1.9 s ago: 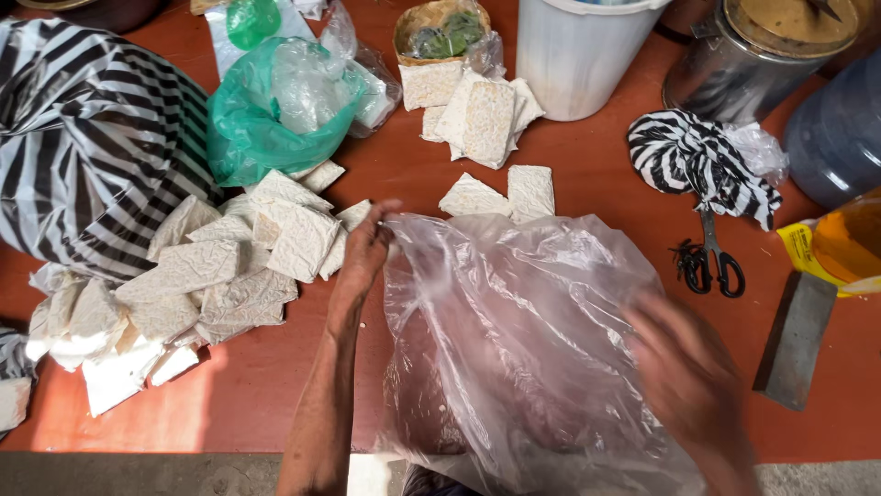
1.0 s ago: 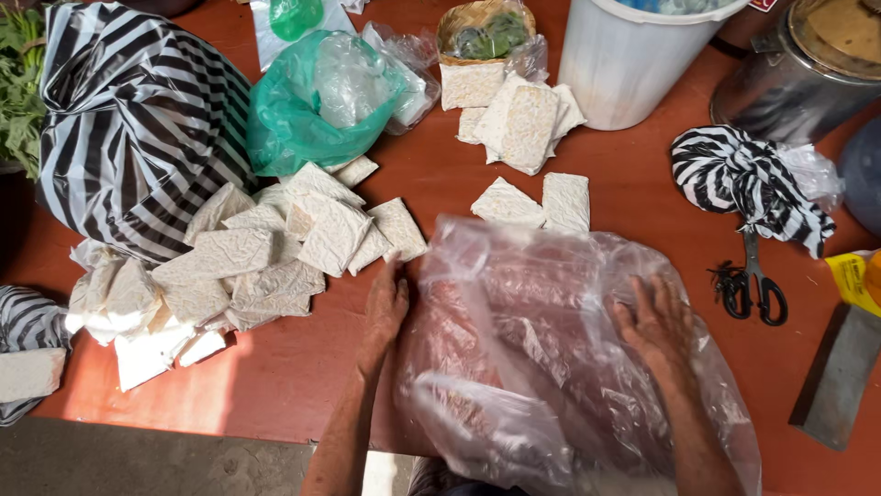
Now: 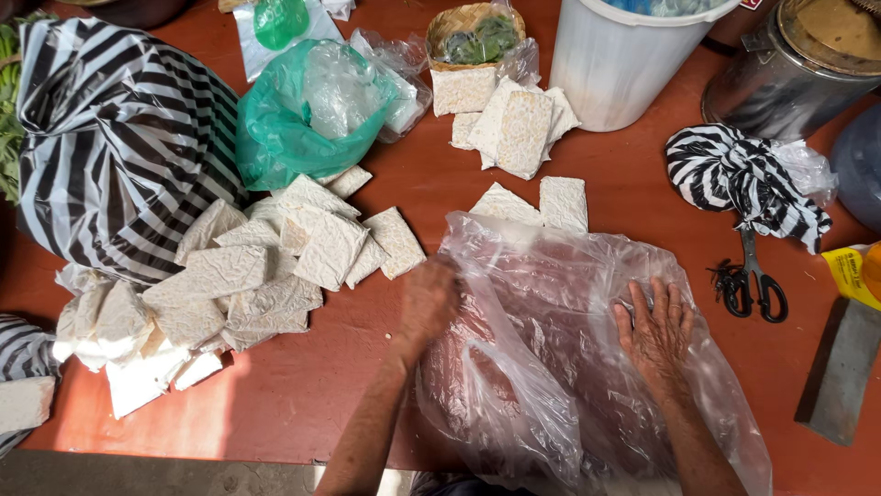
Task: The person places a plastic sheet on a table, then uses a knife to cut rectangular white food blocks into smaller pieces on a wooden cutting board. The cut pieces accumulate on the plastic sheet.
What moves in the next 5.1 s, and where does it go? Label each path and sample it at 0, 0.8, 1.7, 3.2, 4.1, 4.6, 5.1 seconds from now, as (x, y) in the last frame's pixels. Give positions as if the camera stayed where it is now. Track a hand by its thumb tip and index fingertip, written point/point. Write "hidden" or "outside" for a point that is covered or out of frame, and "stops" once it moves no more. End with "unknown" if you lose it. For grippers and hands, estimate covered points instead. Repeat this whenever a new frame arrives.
clear plastic sheet: (578, 351) (581, 345) (550, 360) (563, 354) (565, 356) (564, 321) (564, 321)
white tempeh block: (505, 209) (505, 209) (505, 209) (505, 209) (505, 209) (512, 231) (520, 209)
white tempeh block: (563, 204) (563, 204) (563, 204) (563, 204) (563, 204) (561, 222) (575, 192)
left hand: (458, 292)/(448, 268) (371, 230)/(366, 208) (324, 421)/(328, 412) (488, 347)/(486, 312) (505, 290)/(500, 258) (490, 217)/(477, 207) (502, 200)/(500, 183)
right hand: (618, 310)/(634, 285) (637, 278)/(658, 252) (669, 333)/(688, 307) (758, 316)/(764, 301) (619, 358)/(618, 320) (562, 224)/(586, 193) (586, 192)/(594, 146)

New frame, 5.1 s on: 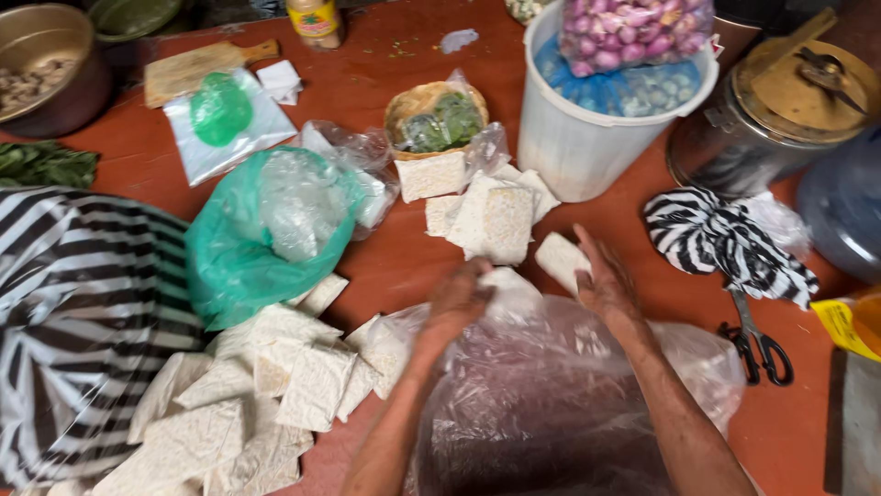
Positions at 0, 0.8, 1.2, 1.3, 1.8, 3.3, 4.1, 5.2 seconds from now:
clear plastic sheet: (557, 406) (557, 406) (557, 406) (557, 406) (557, 406) (557, 406) (638, 459) (618, 385)
knife with dark handle: hidden outside outside outside outside (708, 397) (614, 446) (607, 413)
wooden cutting board with handle: hidden outside outside outside outside (574, 427) (569, 440) (569, 440)
white tempeh block: (509, 291) (359, 227) stops
white tempeh block: (563, 262) (422, 255) stops
left hand: (491, 290)/(487, 271) (496, 396)/(500, 366) (526, 428)/(526, 388) (564, 455)/(566, 417) outside outside/(491, 442) (458, 391)/(452, 359) (448, 302)/(429, 276)
right hand: (578, 271)/(581, 224) (742, 395)/(757, 370) outside outside outside (723, 482)/(745, 434) outside/(664, 482) (713, 281)/(722, 258)

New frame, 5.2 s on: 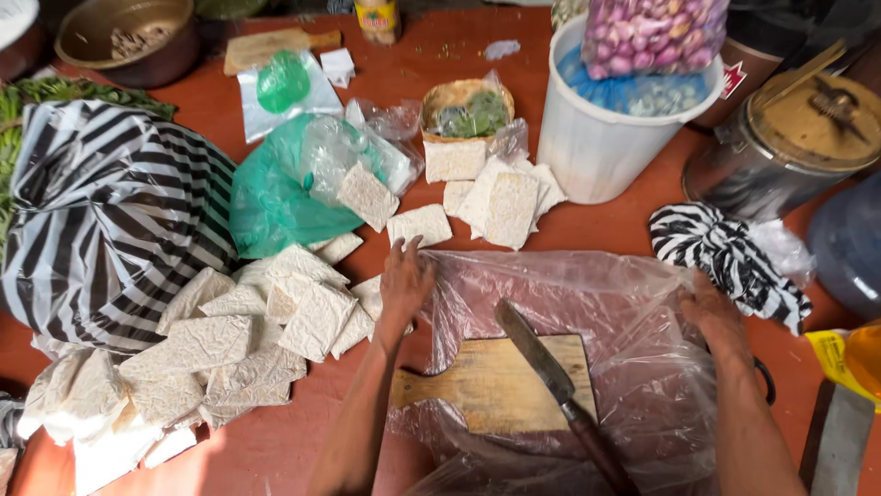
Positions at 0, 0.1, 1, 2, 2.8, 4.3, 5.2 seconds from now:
clear plastic sheet: (571, 365) (572, 368) (578, 386) stops
knife with dark handle: (559, 389) (559, 389) (574, 379) (567, 401) (559, 411) (564, 453) (557, 469)
white tempeh block: (317, 322) (317, 322) (317, 322) (482, 248) (504, 288) (512, 392) (508, 393)
left hand: (432, 267)/(419, 244) (460, 328)/(468, 302) (388, 403)/(394, 380) (472, 245)/(470, 228) (492, 280)/(475, 282) (481, 404)/(472, 370) (487, 402)/(480, 373)
right hand: (676, 289)/(689, 271) (680, 312)/(693, 293) (592, 450)/(592, 404) (560, 453)/(587, 421) (561, 463)/(575, 428) outside/(585, 481) outside/(579, 491)

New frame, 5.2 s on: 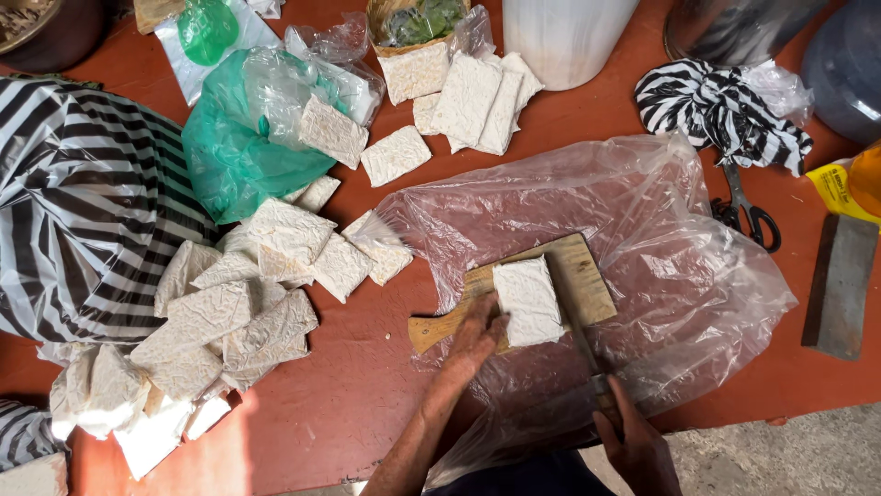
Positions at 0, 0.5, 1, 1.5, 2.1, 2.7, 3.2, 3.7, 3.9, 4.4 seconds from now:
knife with dark handle: (589, 361) (589, 357) (557, 361) (554, 359) (547, 347) (553, 378) (573, 402) (618, 380) (601, 367) (607, 370)
left hand: (509, 314)/(495, 289) (467, 299)/(472, 288) (525, 231)/(530, 217) (535, 236)/(540, 219) (537, 217)/(529, 195) (474, 219)/(486, 209) (539, 286)/(535, 275) (531, 334)/(546, 275) (522, 337)/(548, 278) (517, 339)/(538, 275)
right hand: (596, 415)/(613, 376) (598, 412)/(613, 371) (573, 412)/(583, 366) (570, 412)/(579, 366) (561, 400)/(571, 358) (565, 430)/(573, 384) (605, 464)/(604, 410) (623, 440)/(641, 397) (609, 414)/(628, 375) (612, 423)/(627, 384)

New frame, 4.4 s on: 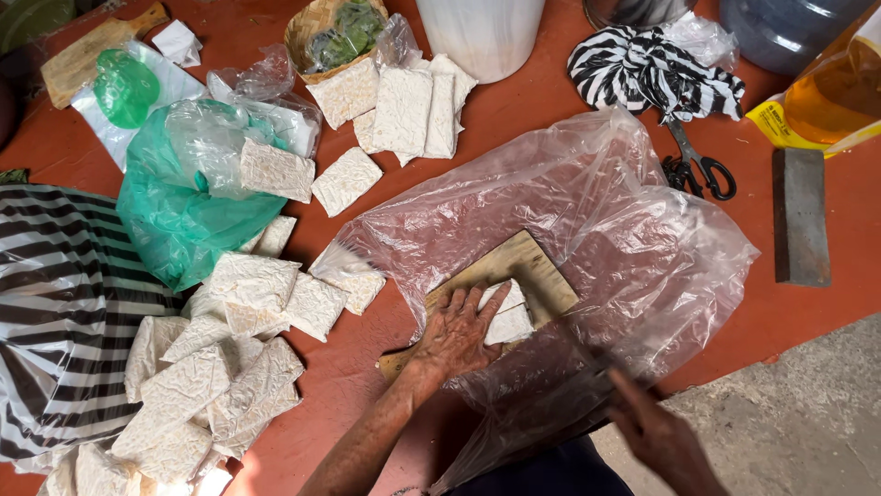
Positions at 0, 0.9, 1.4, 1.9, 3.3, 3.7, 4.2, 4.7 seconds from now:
knife with dark handle: (595, 358) (602, 360) (581, 363) (583, 358) (564, 326) (558, 330) (566, 342) (578, 343)
wooden cutting board with handle: (496, 296) (477, 304) (469, 308) stops
white tempeh block: (502, 313) (517, 308) stops
left hand: (497, 351)/(504, 282) (517, 343)/(518, 280) (513, 347)/(518, 285) (519, 343)/(521, 284) (516, 334)/(517, 287) stops
right hand: (610, 412)/(616, 369) (615, 410)/(628, 364) (590, 408)/(599, 362) (594, 404)/(606, 364) (579, 368)/(580, 328) (581, 378)/(579, 337) (588, 391)/(587, 346) (605, 398)/(604, 356)

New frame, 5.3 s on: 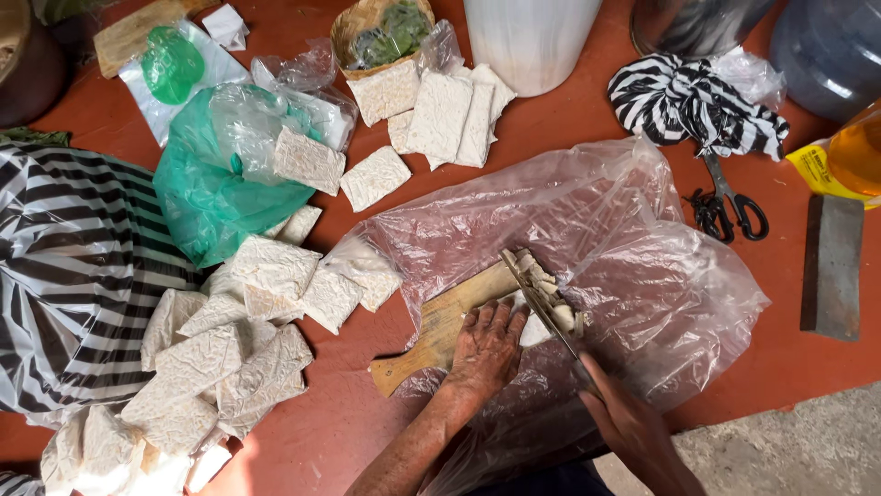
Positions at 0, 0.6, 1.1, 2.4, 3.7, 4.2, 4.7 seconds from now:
knife with dark handle: (567, 346) (575, 364) (569, 357) (572, 368) (565, 369) (569, 372) (573, 382)
right hand: (586, 395)/(589, 352) (596, 415)/(596, 371) (591, 412)/(592, 367) (593, 422)/(590, 375) (590, 424)/(588, 376) (591, 429)/(589, 379) (596, 439)/(593, 388)

